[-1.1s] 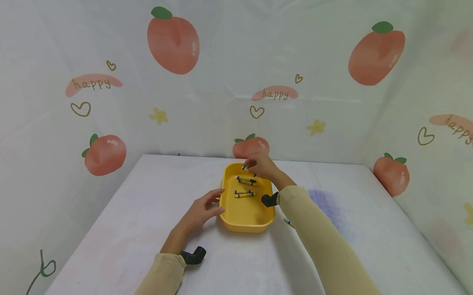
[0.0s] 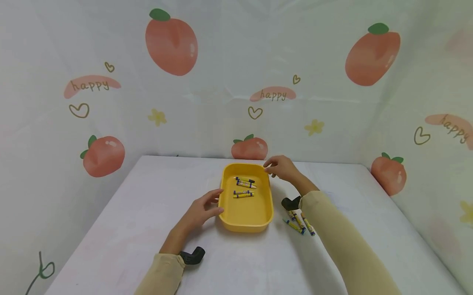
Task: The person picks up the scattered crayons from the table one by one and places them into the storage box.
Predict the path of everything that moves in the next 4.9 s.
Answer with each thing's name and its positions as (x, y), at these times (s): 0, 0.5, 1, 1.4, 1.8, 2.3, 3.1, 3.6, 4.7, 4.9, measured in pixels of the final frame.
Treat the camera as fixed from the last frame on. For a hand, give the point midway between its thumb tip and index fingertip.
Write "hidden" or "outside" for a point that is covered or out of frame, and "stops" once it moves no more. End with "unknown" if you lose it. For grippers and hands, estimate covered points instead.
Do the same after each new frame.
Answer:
gray-tipped crayon in yellow wrapper: (290, 214) (290, 214) (290, 214) (290, 214) (290, 214) (288, 210) (282, 189) (273, 178) (252, 172) (252, 174)
right hand: (262, 169) (271, 177) (276, 191) (277, 200) (277, 203) (280, 201) (276, 185) (267, 174) (245, 168) (245, 171)

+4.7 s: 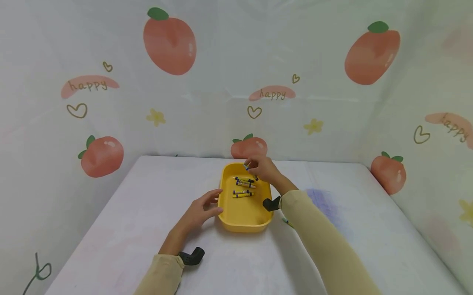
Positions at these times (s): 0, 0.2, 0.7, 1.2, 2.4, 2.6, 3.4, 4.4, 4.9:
gray-tipped crayon in yellow wrapper: (251, 172) (251, 174) (243, 190) stops
pink-tipped crayon in yellow wrapper: (301, 221) (301, 221) (301, 221) (301, 221) (301, 221) (301, 221) (302, 221) (291, 204) (284, 191)
right hand: (245, 168) (244, 171) (247, 170) (258, 170) (283, 192) (285, 195) (288, 207) (284, 195) (278, 184)

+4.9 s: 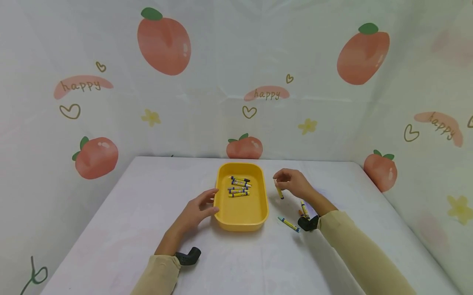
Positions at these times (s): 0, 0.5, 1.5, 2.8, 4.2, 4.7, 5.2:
pink-tipped crayon in yellow wrapper: (279, 189) (269, 180) (246, 188) (238, 198) stops
teal-tipped crayon in yellow wrapper: (289, 224) (289, 224) (289, 224) (289, 224) (289, 224) (289, 223) (287, 212)
right hand: (273, 183) (261, 174) (234, 188) (258, 184) (276, 217) (276, 219) (279, 208)

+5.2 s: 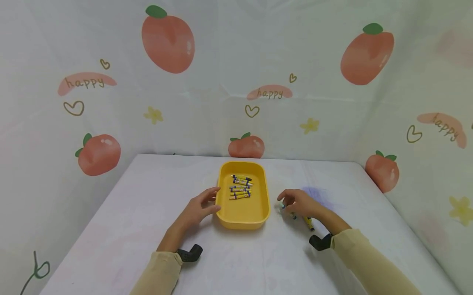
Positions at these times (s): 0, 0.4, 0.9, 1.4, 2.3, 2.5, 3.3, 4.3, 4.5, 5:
teal-tipped crayon in yellow wrapper: (289, 211) (285, 195) (275, 181) (258, 171) (244, 169) (243, 170) (239, 184) stops
right hand: (280, 207) (279, 193) (269, 177) (251, 168) (237, 167) (237, 167) (245, 166) (269, 175) (274, 180) (289, 191)

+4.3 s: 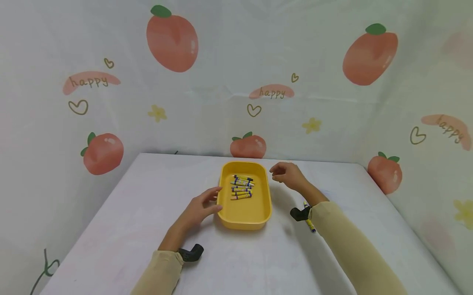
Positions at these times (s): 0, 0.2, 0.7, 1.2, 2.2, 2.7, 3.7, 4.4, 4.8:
yellow-tipped crayon in yellow wrapper: (305, 206) (305, 206) (305, 206) (305, 206) (304, 206) (301, 199) (276, 174) (254, 179) (248, 185)
right hand: (270, 175) (275, 180) (290, 191) (297, 200) (299, 198) (296, 193) (270, 169) (246, 174) (239, 182)

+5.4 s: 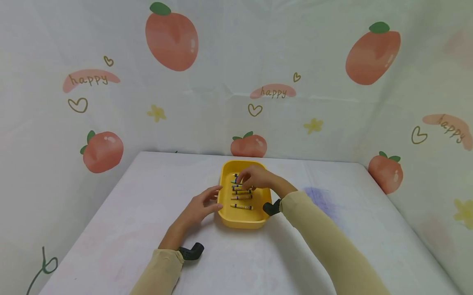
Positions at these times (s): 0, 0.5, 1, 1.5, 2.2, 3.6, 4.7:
orange-tipped crayon in yellow wrapper: (310, 222) (310, 222) (310, 222) (310, 222) (310, 222) (299, 204) (273, 181)
right hand: (238, 187) (250, 179) (268, 180) (284, 190) (295, 205) (295, 198) (270, 179)

